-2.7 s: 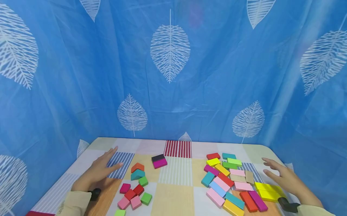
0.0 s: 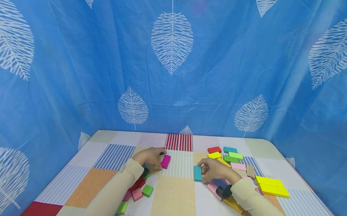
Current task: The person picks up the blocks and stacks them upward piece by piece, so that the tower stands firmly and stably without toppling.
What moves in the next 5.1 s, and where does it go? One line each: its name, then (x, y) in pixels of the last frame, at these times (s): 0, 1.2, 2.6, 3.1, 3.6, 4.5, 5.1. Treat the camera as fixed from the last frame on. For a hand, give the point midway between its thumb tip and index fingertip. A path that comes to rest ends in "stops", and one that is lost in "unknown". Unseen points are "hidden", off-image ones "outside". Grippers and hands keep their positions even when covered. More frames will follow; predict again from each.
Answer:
magenta rectangular block: (166, 161) (171, 171) stops
teal rectangular block: (198, 173) (181, 173) stops
black rectangular block: (160, 151) (160, 151) (160, 151) (159, 151) (162, 154) (163, 156) (175, 155)
left hand: (165, 162) (170, 174) (164, 158) (156, 155) (160, 156) (163, 157) (174, 157)
right hand: (201, 176) (184, 174) (202, 161) (216, 164) (210, 166) stops

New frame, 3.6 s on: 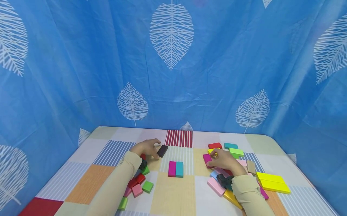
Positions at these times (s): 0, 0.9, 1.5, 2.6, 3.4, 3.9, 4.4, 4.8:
black rectangular block: (162, 151) (163, 152) (175, 151) (187, 170) stops
magenta rectangular block: (208, 160) (207, 161) (207, 161) (198, 170) (195, 171) stops
left hand: (160, 152) (163, 154) (175, 153) (187, 172) (186, 169) (182, 157) (173, 159) (172, 170)
right hand: (211, 162) (210, 163) (209, 164) (201, 173) (197, 174) (204, 168) (213, 188) (215, 191)

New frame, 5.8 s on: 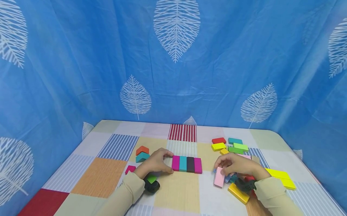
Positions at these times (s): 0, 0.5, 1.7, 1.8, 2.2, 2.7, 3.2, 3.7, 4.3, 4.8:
light pink rectangular block: (219, 177) (208, 150) (187, 153) (186, 153) (182, 153) stops
right hand: (219, 172) (213, 150) (194, 154) (193, 154) (188, 154) (187, 155) (200, 148) (229, 150) (221, 155) (224, 155)

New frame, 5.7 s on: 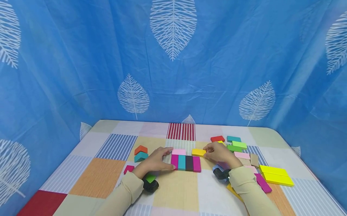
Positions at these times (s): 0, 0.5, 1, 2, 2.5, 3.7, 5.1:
light blue rectangular block: (217, 169) (217, 169) (217, 169) (217, 169) (221, 173) (189, 180) (178, 172)
right hand: (205, 155) (199, 154) (198, 154) (207, 159) (219, 176) (197, 185) (185, 177)

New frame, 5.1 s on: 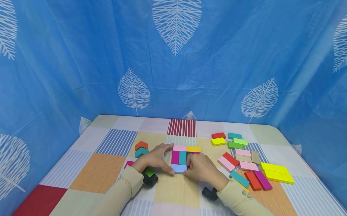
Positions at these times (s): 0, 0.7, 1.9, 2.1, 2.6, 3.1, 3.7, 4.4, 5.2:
light pink rectangular block: (226, 164) hidden (217, 168) (210, 172) (204, 176) (198, 174) (197, 173) stops
left hand: (175, 159) (175, 159) (175, 159) (175, 159) (175, 159) (173, 162) (171, 168) stops
right hand: (186, 173) (218, 164) (222, 173) (216, 176) (208, 179) (204, 177) (204, 173) stops

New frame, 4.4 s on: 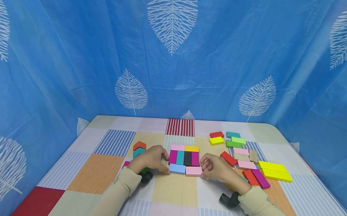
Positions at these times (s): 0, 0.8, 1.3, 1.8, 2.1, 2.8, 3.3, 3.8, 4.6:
bright yellow rectangular block: (216, 140) (216, 140) (216, 140) (216, 140) (216, 140) (216, 140) (216, 141) (210, 147) (197, 144)
left hand: (169, 169) (170, 170) (170, 172) (170, 160) (171, 160) (172, 158) stops
right hand: (202, 171) (201, 173) (201, 172) (202, 162) (201, 162) (218, 153) (224, 142) (215, 150) (200, 147)

